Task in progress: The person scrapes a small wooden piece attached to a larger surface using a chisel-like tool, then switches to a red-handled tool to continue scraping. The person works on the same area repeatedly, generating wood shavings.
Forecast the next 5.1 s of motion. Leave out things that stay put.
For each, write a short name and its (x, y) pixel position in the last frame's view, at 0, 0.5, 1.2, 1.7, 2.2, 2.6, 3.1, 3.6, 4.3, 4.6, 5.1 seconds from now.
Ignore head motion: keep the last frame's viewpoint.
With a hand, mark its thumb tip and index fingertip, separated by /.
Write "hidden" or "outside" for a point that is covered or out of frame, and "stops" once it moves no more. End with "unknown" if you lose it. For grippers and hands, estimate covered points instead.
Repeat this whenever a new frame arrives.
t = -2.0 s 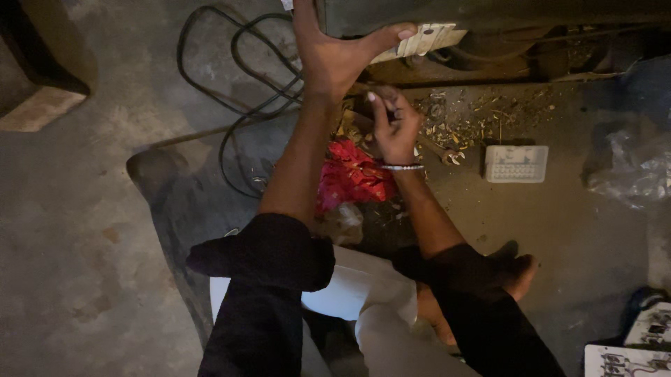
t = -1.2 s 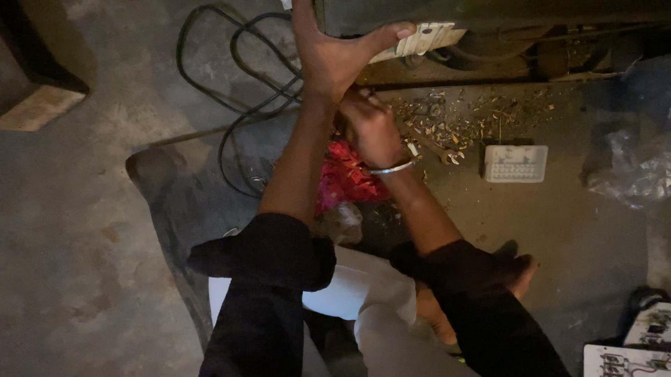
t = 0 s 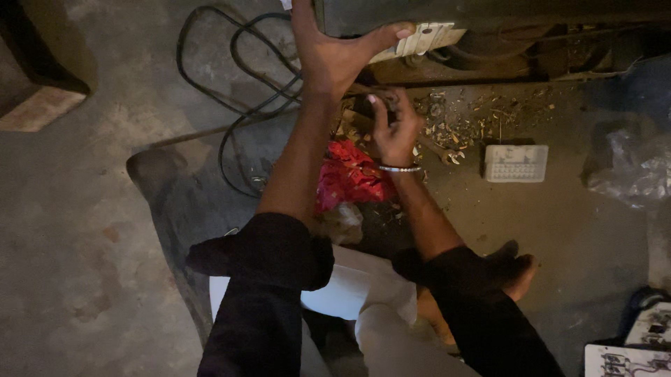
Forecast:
flat rusty metal scraper blade: (363, 90) (350, 98) (369, 87) (364, 99) (368, 102) (363, 93) (367, 89) (361, 89) (360, 96) (377, 86) (363, 92)
right hand: (375, 96)/(382, 90) (356, 123)/(337, 107) (386, 99)/(387, 94) (382, 105)/(378, 98) (387, 107)/(384, 101) (383, 103)/(379, 95) (383, 95)/(380, 91) (379, 95)/(375, 90) (377, 106)/(371, 97) (398, 96)/(402, 89) (374, 100)/(374, 91)

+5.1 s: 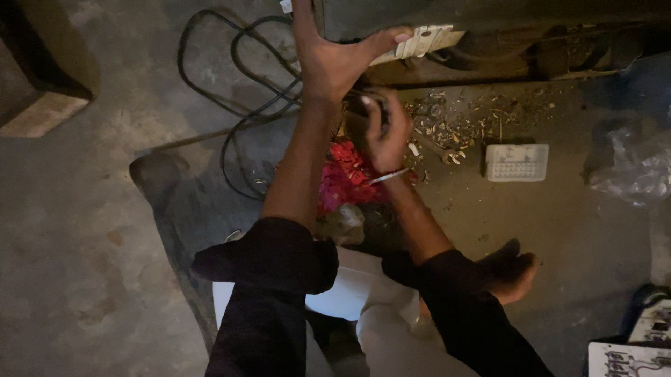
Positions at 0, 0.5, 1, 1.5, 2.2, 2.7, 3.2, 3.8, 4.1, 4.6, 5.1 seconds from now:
flat rusty metal scraper blade: (362, 93) (364, 96) (367, 93) (366, 86) (357, 95) (348, 104) (395, 83) (365, 81) (385, 74) (378, 76) (373, 74)
left hand: (400, 36)/outside (402, 38)/outside (403, 38)/outside (408, 38)/outside (407, 42)/outside (397, 35)/outside (393, 36)/outside (388, 34)/outside stops
right hand: (373, 101)/(372, 92) (378, 103)/(375, 97) (382, 99)/(380, 91) (382, 96)/(379, 89) (363, 106)/(357, 101) (353, 133)/(341, 126) (411, 94)/(415, 85) (383, 87)/(378, 73) (402, 67)/(402, 57) (398, 72)/(402, 69) (386, 71)/(388, 63)

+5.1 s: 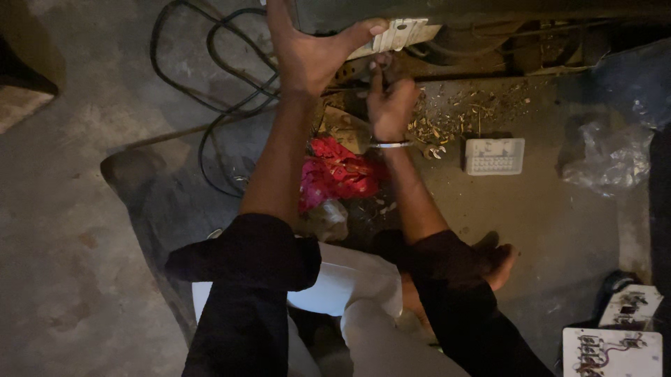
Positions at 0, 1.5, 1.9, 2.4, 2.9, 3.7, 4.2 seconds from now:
flat rusty metal scraper blade: (362, 69) (354, 78) (351, 82) (353, 85) (359, 82) (366, 78) (362, 73)
right hand: (374, 66)/(377, 58) (371, 90)/(368, 79) (367, 88)/(365, 81) (373, 92)/(375, 81) (378, 97)/(370, 87) (387, 96)/(375, 84) (384, 91)/(374, 77)

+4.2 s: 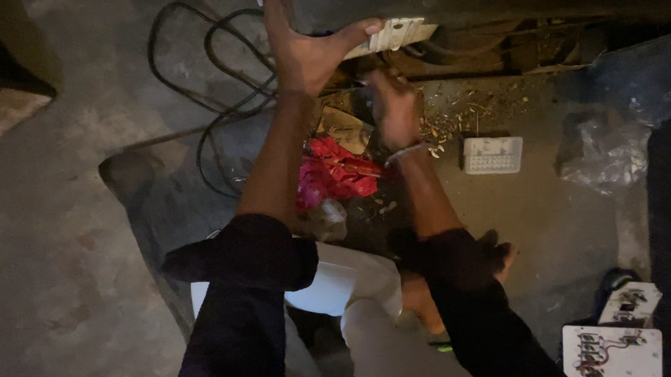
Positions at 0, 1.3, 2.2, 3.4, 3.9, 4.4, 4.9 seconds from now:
flat rusty metal scraper blade: (358, 73) (363, 73) (401, 121) (386, 145) (365, 153) (365, 153) hidden
left hand: (372, 28)/outside (368, 32)/outside (365, 46)/outside (369, 48)/outside (363, 44)/outside stops
right hand: (380, 91)/(369, 77) (387, 83)/(374, 67) (423, 144)/(432, 134) (403, 157)/(409, 148) (411, 169)/(414, 158) (388, 190)/(388, 174) (398, 188)/(400, 167)

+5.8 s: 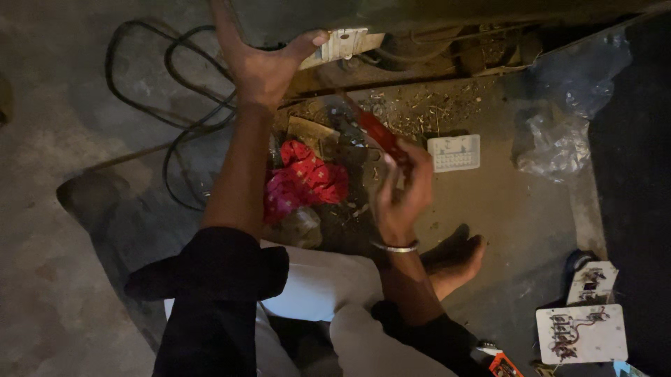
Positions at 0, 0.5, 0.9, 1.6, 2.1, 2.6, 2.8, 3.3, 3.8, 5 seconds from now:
red-handled screwdriver: (372, 126) (349, 120) (349, 111) (343, 108) (338, 112) (342, 108) (336, 111) (338, 112) (335, 107) (340, 104)
right hand: (388, 154)/(400, 141) (358, 139)/(363, 120) (353, 138)/(352, 122) (345, 128)/(344, 122) (344, 136)/(342, 131) (350, 133)/(347, 127) (347, 141)/(345, 126) (346, 136)/(342, 131) (346, 140)/(341, 131) (346, 140)/(345, 116)

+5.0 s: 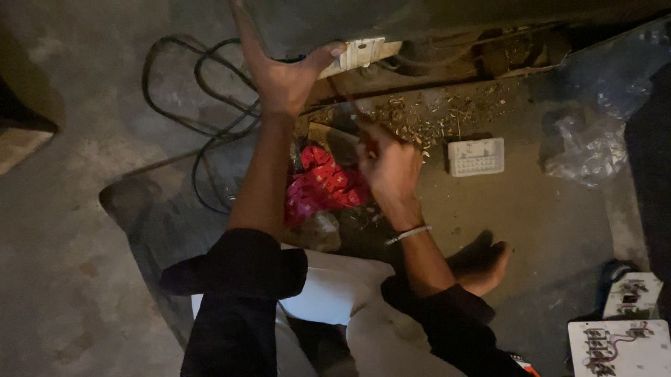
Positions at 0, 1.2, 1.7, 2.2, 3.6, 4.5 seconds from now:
red-handled screwdriver: (355, 112) (344, 104) (395, 124) (382, 123) (363, 113) (356, 110)
right hand: (362, 147)/(361, 123) (346, 129)/(346, 110) (399, 148)/(398, 128) (394, 152)/(399, 151) (356, 156)/(356, 159) (361, 138)/(362, 150)

